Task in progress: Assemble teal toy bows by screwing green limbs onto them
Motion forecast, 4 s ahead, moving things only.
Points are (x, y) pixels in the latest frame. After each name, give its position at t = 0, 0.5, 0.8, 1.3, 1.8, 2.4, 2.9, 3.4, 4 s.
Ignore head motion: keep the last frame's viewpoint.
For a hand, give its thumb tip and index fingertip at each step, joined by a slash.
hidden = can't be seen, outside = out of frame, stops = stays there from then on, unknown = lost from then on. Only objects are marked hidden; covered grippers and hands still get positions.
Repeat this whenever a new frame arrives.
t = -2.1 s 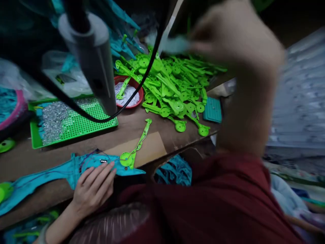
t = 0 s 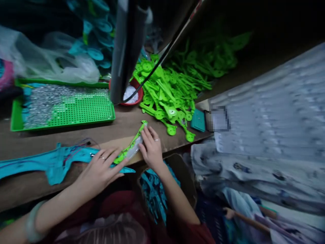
green limb half with open inner side: (132, 144) (135, 143) (135, 144) (135, 145) (141, 172) hidden hidden hidden hidden
green limb cover with round end: hidden hidden hidden (229, 37) (161, 144) (143, 141) (135, 138) (136, 138) (134, 146)
right hand: (139, 143)/(139, 129) (182, 84)/(181, 86) (184, 79)/(187, 77) (215, 61)/(209, 63) (197, 150)/(200, 151) (129, 173)/(124, 159) (122, 164)/(120, 154) (120, 162)/(122, 157) (146, 127)/(144, 128)

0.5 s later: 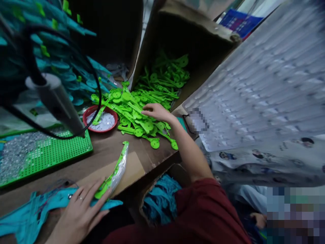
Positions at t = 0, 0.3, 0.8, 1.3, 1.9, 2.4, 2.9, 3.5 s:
green limb half with open inner side: (116, 171) (115, 172) (114, 174) (101, 208) hidden hidden hidden hidden
green limb cover with round end: hidden hidden (165, 69) (127, 169) (113, 170) (112, 167) (113, 166) (115, 174)
right hand: (147, 106)/(148, 106) (152, 99)/(154, 96) (164, 84)/(162, 86) (159, 166)/(163, 166) (103, 211)/(95, 195) (101, 201)/(97, 190) (99, 199)/(99, 193) (122, 152)/(123, 153)

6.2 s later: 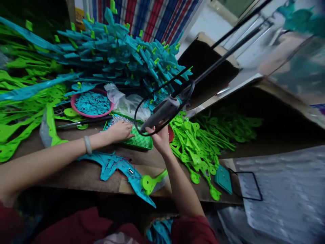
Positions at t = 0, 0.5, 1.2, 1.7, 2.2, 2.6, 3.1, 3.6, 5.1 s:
gray electric screwdriver: (161, 114) (184, 120) (189, 128) (166, 120) (162, 119) (166, 118) (210, 158) (206, 158) (207, 157)
left hand: (134, 137)/(135, 133) (143, 138)/(145, 135) (140, 144)/(143, 138) (130, 139)/(132, 139) (148, 194)/(156, 184) (144, 193)/(154, 184) (140, 194)/(151, 186) (140, 194)/(152, 185) (138, 190)/(149, 181)
right hand: (146, 127)/(154, 117) (166, 124)/(175, 118) (168, 128)/(175, 123) (152, 120)/(156, 116) (147, 120)/(150, 118) (153, 119)/(157, 116) (191, 155)/(195, 153) (187, 156)/(191, 153) (184, 148)/(185, 142)

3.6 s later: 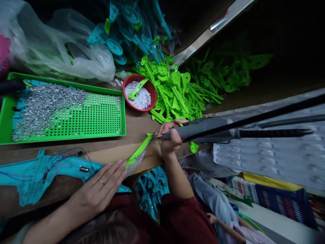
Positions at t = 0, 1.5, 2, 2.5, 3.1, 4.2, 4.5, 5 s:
gray electric screwdriver: (201, 130) (209, 138) hidden hidden (120, 55) (127, 59) (126, 55) (198, 226)
left hand: (112, 187)/(127, 172) (108, 185)/(121, 170) (110, 185)/(122, 170) (113, 181)/(123, 166) (107, 180)/(117, 166) stops
right hand: (171, 129)/(176, 122) (169, 130)/(170, 114) unknown

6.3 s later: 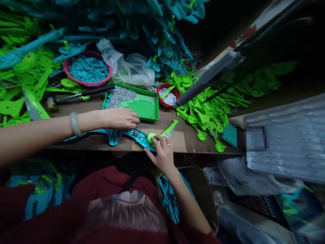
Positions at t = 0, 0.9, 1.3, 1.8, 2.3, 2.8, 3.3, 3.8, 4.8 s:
teal bow half with wires: (115, 136) (118, 135) (119, 136) (120, 133) (123, 135) (119, 135) (118, 135) (118, 135) (114, 134)
left hand: (131, 127)/(130, 129) (111, 140)/(117, 136) (111, 138)/(113, 138) (116, 144)/(123, 145) (110, 135)/(121, 137) (117, 134)/(118, 135) (115, 134)/(116, 135) (112, 133)/(113, 132) (110, 142)/(114, 137)
right hand: (145, 150)/(149, 141) (132, 132)/(123, 131) (135, 135)/(134, 136) (127, 127)/(121, 127) (122, 124)/(122, 127) (121, 126)/(117, 126) (129, 132)/(128, 134) (128, 129)/(126, 130) (120, 131)/(118, 133)

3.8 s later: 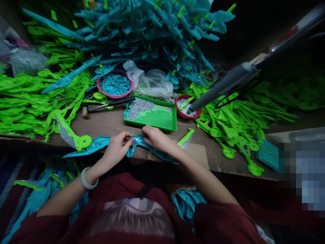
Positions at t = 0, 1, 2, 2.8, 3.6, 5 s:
teal bow half with wires: (135, 142) (129, 140) (129, 139) (128, 138) (128, 138) hidden
left hand: (132, 140)/(132, 139) (129, 148)/(133, 144) (135, 154)/(135, 146) (131, 149)/(132, 148) (134, 153)/(133, 146) unknown
right hand: (146, 137)/(144, 138) (139, 138)/(137, 140) (138, 138)/(138, 140) (134, 145)/(136, 145) (139, 148)/(139, 146) outside

